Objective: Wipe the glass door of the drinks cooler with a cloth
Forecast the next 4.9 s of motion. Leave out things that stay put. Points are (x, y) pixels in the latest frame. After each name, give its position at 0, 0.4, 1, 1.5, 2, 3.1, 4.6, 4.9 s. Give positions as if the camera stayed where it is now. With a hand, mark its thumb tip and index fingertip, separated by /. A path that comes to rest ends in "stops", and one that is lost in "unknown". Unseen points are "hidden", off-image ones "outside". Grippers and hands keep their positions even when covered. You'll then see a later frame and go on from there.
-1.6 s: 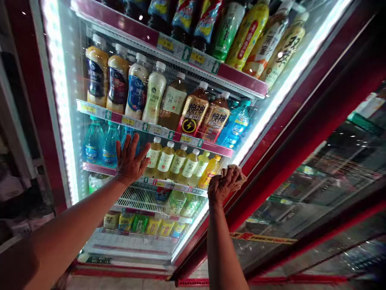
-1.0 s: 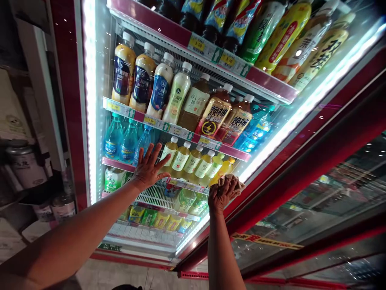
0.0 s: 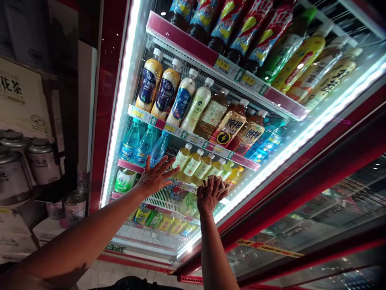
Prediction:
brown cleaning cloth: (218, 188) (203, 183) (194, 178) (178, 170) (158, 160) (123, 139) (161, 174) (171, 180)
left hand: (172, 182)/(180, 169) (157, 176)/(162, 163) (139, 171)/(143, 158) (130, 166)/(134, 152) (123, 166)/(120, 147) (96, 161)/(78, 135) (130, 165)/(119, 147) (131, 165)/(119, 147)
right hand: (202, 187)/(211, 177) (189, 182)/(196, 172) (178, 178)/(183, 168) (162, 172)/(165, 161) (142, 163)/(143, 152) (103, 148)/(100, 135) (149, 178)/(147, 168) (159, 186)/(157, 177)

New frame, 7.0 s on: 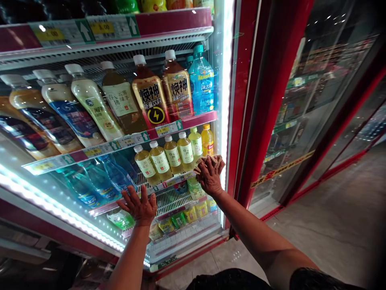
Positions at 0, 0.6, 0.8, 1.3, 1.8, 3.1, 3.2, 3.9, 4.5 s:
brown cleaning cloth: (211, 166) (229, 161) (233, 165) (232, 176) (227, 178) (194, 192) (194, 192) (164, 191) (144, 209)
left hand: (153, 192)/(143, 186) (153, 194)/(141, 185) (154, 194)/(141, 184) (154, 194)/(141, 184) (154, 195)/(143, 184) (162, 214)/(161, 202) (159, 216)/(159, 204) (135, 233)/(132, 220) (118, 244)/(119, 226)
right hand: (199, 175)/(197, 163) (216, 169)/(220, 157) (222, 170)/(232, 159) (225, 179)/(235, 170) (215, 183)/(222, 172) (194, 203)/(183, 205) (193, 200)/(182, 201) (159, 205)/(147, 203) (144, 221)/(130, 225)

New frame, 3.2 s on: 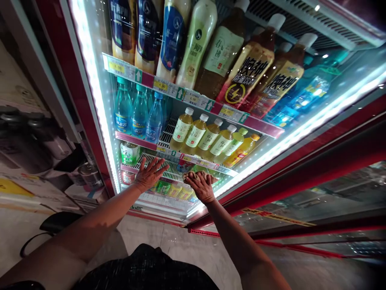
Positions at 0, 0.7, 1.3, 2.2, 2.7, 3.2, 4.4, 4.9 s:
brown cleaning cloth: (200, 178) (181, 160) (157, 161) (130, 152) (116, 149) (116, 158) (142, 169) (157, 177)
left hand: (161, 174)/(168, 166) (137, 172)/(144, 161) (122, 169)/(131, 158) (101, 169)/(111, 153) (93, 166)/(100, 151) (91, 167)/(89, 148) (113, 169)/(108, 150) (121, 168)/(114, 149)
right hand: (194, 183)/(186, 177) (169, 167)/(163, 158) (151, 169)/(139, 164) (126, 162)/(111, 154) (110, 158)/(96, 151) (107, 165)/(97, 161) (139, 173)/(125, 169) (153, 180)/(142, 178)

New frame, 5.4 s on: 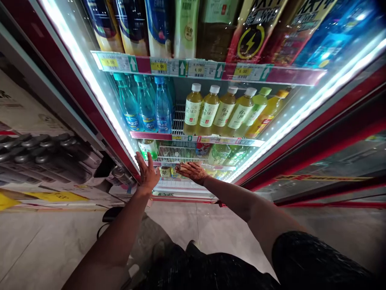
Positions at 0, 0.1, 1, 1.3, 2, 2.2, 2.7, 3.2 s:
brown cleaning cloth: (190, 168) (193, 163) (215, 169) (222, 166) (234, 165) (245, 159) (260, 159) (270, 158)
left hand: (158, 168)/(149, 152) (163, 169)/(158, 154) (173, 171)/(171, 154) (173, 171)/(170, 154) (185, 175)/(185, 159) (195, 171)/(198, 156) (204, 168)/(209, 153) (208, 166)/(217, 154)
right hand: (187, 171)/(177, 171) (191, 169)/(180, 168) (213, 173)/(204, 173) (218, 171)/(210, 169) (230, 170)/(222, 168) (234, 166)/(228, 162) (244, 166)/(243, 158) (252, 160)/(268, 151)

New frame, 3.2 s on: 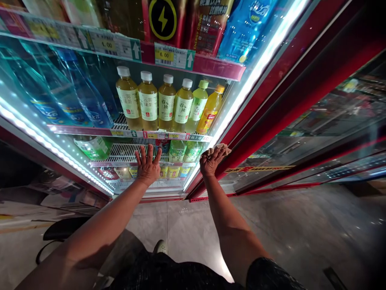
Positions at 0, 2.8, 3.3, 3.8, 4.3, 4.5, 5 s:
brown cleaning cloth: (218, 152) hidden hidden hidden (165, 170) (165, 165) (143, 165)
left hand: (159, 164)/(161, 150) (125, 179)/(118, 165) (119, 180)/(111, 167) (116, 181)/(105, 168) (116, 180)/(106, 167) (120, 179)/(107, 166) (120, 181)/(109, 167)

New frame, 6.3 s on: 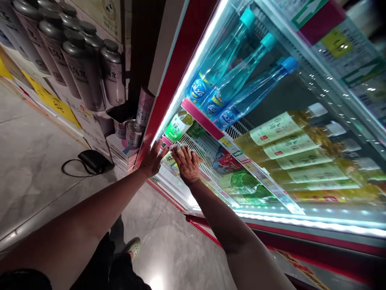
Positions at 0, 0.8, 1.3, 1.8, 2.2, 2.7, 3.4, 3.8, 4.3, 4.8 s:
brown cleaning cloth: (184, 153) (170, 148) (165, 141) (162, 131) (163, 138) (172, 150) (186, 172) (198, 184) (207, 190) (223, 201)
left hand: (157, 160)/(167, 147) (144, 156)/(151, 140) (142, 152)/(151, 139) (142, 154)/(150, 140) (147, 153)/(151, 140) (154, 156)/(155, 141) (174, 165)/(161, 142) (182, 169)/(169, 145) (185, 175)/(180, 155) (184, 175)/(178, 154)
right hand: (179, 163)/(171, 153) (165, 154)/(157, 144) (159, 146)/(151, 135) (155, 141)/(148, 130) (156, 147)/(150, 136) (167, 158)/(160, 148) (183, 177)/(176, 169) (195, 187)/(188, 179) (205, 195)/(198, 187) (217, 205)/(211, 197)

